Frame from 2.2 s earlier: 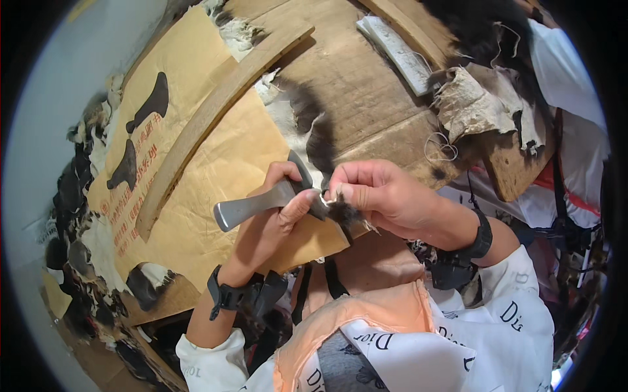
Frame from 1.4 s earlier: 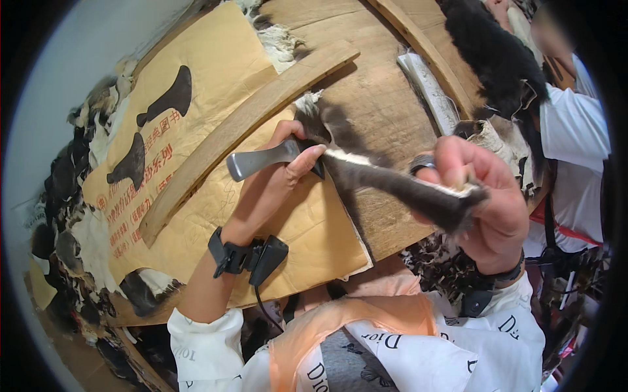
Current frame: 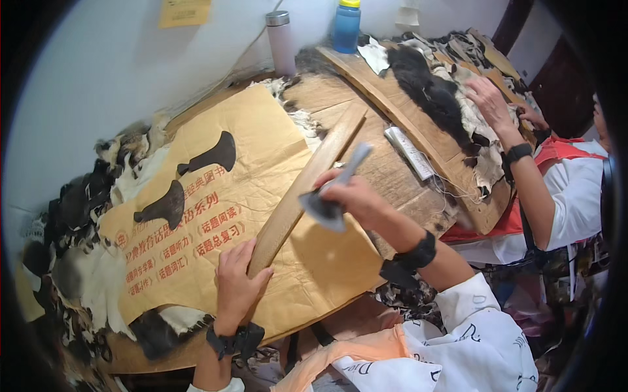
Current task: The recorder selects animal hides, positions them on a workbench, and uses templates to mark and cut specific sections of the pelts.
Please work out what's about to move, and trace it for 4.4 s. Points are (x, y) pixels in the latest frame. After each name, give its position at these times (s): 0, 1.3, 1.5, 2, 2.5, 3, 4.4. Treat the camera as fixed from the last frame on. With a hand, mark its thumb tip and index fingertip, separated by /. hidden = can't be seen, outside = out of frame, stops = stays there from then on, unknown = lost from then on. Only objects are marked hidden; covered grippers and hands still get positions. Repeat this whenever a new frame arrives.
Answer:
silver fan-bladed knife: (334, 191) (283, 229) (331, 165) (360, 131) (384, 161) (363, 152) (295, 175)
flat wooden ruler: (306, 186) (298, 198) (293, 205) (241, 181) (279, 172) stops
left hand: (262, 271)/(244, 240) (267, 278)/(251, 250) (263, 280)/(248, 252) (241, 267)/(226, 249) (323, 222)/(296, 194) (335, 177)/(329, 151) (310, 168)/(311, 176)
right hand: (323, 191)/(317, 187) (276, 243)/(271, 235) (321, 168)/(320, 162) (358, 133)/(357, 137) (385, 162)/(386, 158) (356, 159)/(364, 146) (341, 189)/(338, 184)

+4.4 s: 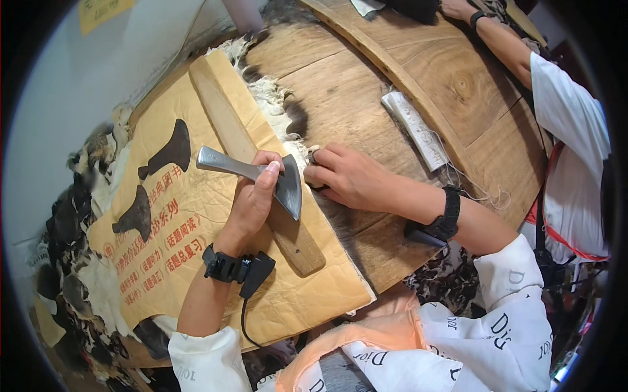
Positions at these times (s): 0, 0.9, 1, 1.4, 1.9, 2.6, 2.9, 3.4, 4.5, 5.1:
silver fan-bladed knife: (257, 174) (265, 178) (268, 179) (268, 185) (251, 150) (242, 137) (234, 115) (225, 93) (228, 107) (230, 110)
gray fur offcut: hidden hidden hidden hidden (301, 160) (296, 149) (297, 128) (317, 88) (313, 43) (313, 43)
left hand: (274, 165)/(281, 171) (297, 176)/(286, 173) (303, 181)/(286, 175) (310, 192)/(290, 183) (288, 144)/(275, 146) (277, 139)/(265, 132) (268, 112)/(255, 108) (252, 89)/(242, 91) (245, 98)/(243, 105) (256, 104)/(247, 108)
right hand: (322, 183)/(318, 176) (320, 182)/(318, 179) (317, 180)/(315, 177) (309, 172)/(307, 165) (303, 141)/(301, 142) (302, 124)/(299, 126) (307, 91)/(301, 96) (335, 33)/(322, 38) (281, 99)/(281, 102) (271, 89)/(267, 87)

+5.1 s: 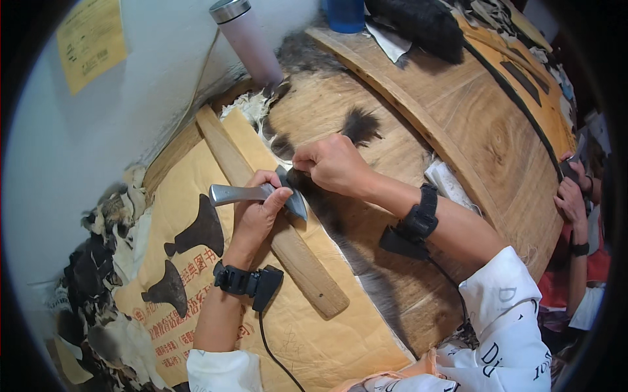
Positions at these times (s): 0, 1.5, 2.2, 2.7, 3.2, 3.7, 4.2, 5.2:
silver fan-bladed knife: (262, 194) (227, 142) (222, 129) (226, 128) (223, 129) (214, 117) (204, 114) (279, 217)
flat wooden ruler: (272, 221) (272, 221) (272, 221) (272, 221) (272, 221) (272, 221) (272, 221) (268, 188)
dark fur scrap with cream backing: (296, 172) (319, 86) (319, 102) stops
ragged cream and brown fur scrap: (255, 106) (255, 106) (255, 106) (246, 107) (243, 108) (245, 110) (250, 91) (188, 168)
left hand: (291, 188)/(280, 189) (235, 127)/(241, 141) (228, 113)/(239, 127) (239, 114)/(242, 128) (236, 115)/(238, 128) (235, 104)/(229, 114) (219, 96)/(217, 107) (209, 251)/(196, 226)
right hand: (304, 162)/(298, 159) (331, 67)/(328, 60) (266, 125)/(264, 124) (264, 123)/(263, 122) (257, 116)/(257, 114) (243, 99)/(244, 101) (255, 71)/(254, 75) (269, 230)/(278, 213)

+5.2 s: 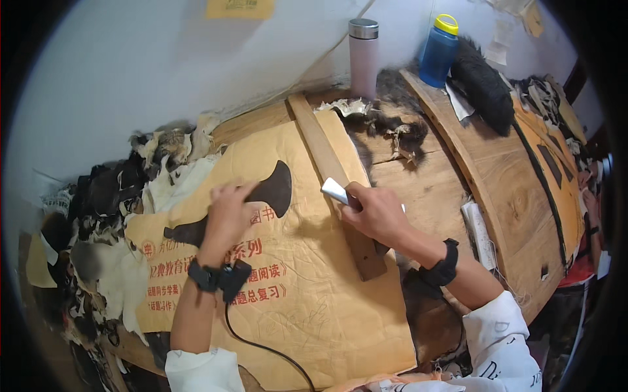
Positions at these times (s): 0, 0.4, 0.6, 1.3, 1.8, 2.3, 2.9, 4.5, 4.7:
silver fan-bladed knife: (351, 200) (380, 206) (418, 203) (387, 269) (346, 259) (287, 280) (298, 288) (172, 281) (123, 280)
flat wooden ruler: (336, 181) (358, 183) (385, 169) (301, 268) (285, 254) (261, 274) (307, 300) (260, 308) (260, 308)
dark axe-shaped iron weight: (268, 191) (278, 192) (316, 188) stops
large cream hide with dark fur: (120, 289) (120, 289) (120, 289) (120, 289) (130, 291) (129, 281) (129, 281) (125, 286) (123, 286)
left hand: (268, 211)/(266, 185) (249, 201)/(249, 185) (284, 195)/(283, 179) (255, 340)/(244, 322) (191, 353)/(183, 352) (161, 326)/(157, 314) (232, 319)/(227, 293) (105, 278)/(105, 278) (107, 279)/(105, 276)
right hand: (340, 208)/(350, 198) (373, 215)/(388, 199) (406, 215)/(418, 193) (387, 278)/(373, 258) (349, 274)/(339, 253) (287, 287)/(282, 272) (286, 290)/(288, 276) (164, 269)/(164, 261) (116, 268)/(113, 258)

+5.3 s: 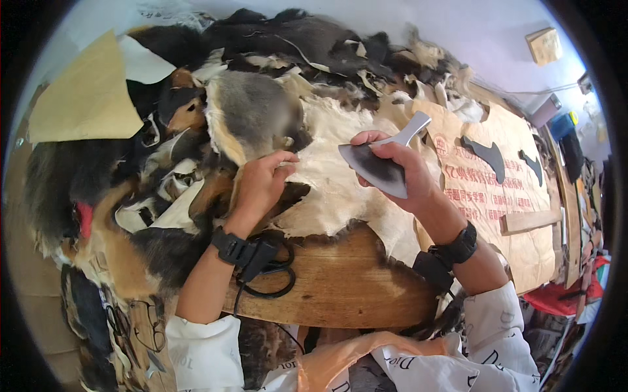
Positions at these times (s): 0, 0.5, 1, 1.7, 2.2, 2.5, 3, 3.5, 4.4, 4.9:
silver fan-bladed knife: (386, 155) (534, 190) (534, 219) (565, 198) (559, 221) (547, 214) (542, 206) (539, 208) (565, 236) (554, 256)
flat wooden ruler: (533, 220) (533, 220) (524, 218) (549, 174) (538, 201) (528, 203) (516, 190) (512, 192) (513, 186) (513, 186)
yellow paper template with red print: (486, 186) (486, 186) (486, 186) (495, 193) (491, 171) (481, 152) stops
large cream hide with dark fur: (353, 181) (401, 194) (401, 194) (401, 194) (401, 194) (401, 194) (401, 194) (467, 222) (540, 238) (540, 238)
left hand: (293, 169)/(293, 161) (271, 174)/(276, 158) (495, 265)/(504, 253) (511, 218)/(511, 215) (501, 158)/(495, 150) (504, 159)/(501, 146) (489, 261)/(482, 245) (457, 301)/(457, 286) (532, 279)/(534, 258) (535, 286)/(539, 273)
right hand: (381, 146)/(360, 139) (530, 207)/(525, 195) (533, 226)/(533, 212) (562, 211)/(565, 201) (558, 226)/(561, 213) (546, 221)/(546, 207) (542, 212)/(542, 199) (538, 213)/(538, 200) (564, 248)/(561, 245) (552, 258)/(546, 257)

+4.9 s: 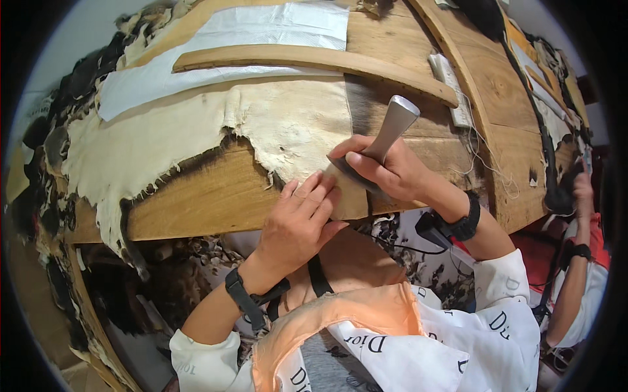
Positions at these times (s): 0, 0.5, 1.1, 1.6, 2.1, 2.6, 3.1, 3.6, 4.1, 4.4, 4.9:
silver fan-bladed knife: (376, 149) (362, 141) (371, 151) (361, 149) (297, 102) (259, 100) (267, 101) (254, 98) (198, 98) (201, 96) (216, 90)
large cream hide with dark fur: (182, 132) (182, 132) (178, 129) (166, 131) (136, 135) (157, 127) (167, 130) (152, 133) (144, 134) (137, 144) (120, 149)
left hand: (337, 223)/(333, 193) (353, 206)/(350, 183) (341, 184)/(343, 182) (338, 185)/(343, 177) (323, 180)/(333, 168) (259, 195)/(267, 192) (257, 145)/(254, 139) (248, 149)/(251, 133) (171, 185)/(179, 163) (209, 140)/(196, 137) (204, 132)/(208, 125)
right hand: (352, 155)/(340, 154) (341, 154)/(339, 154) (350, 163)/(339, 160) (341, 158)/(332, 153) (285, 121)/(273, 119) (250, 114)/(241, 114) (257, 117)/(250, 115) (246, 116)/(234, 118) (195, 115)/(188, 114) (196, 118)/(189, 118) (210, 111)/(202, 113)

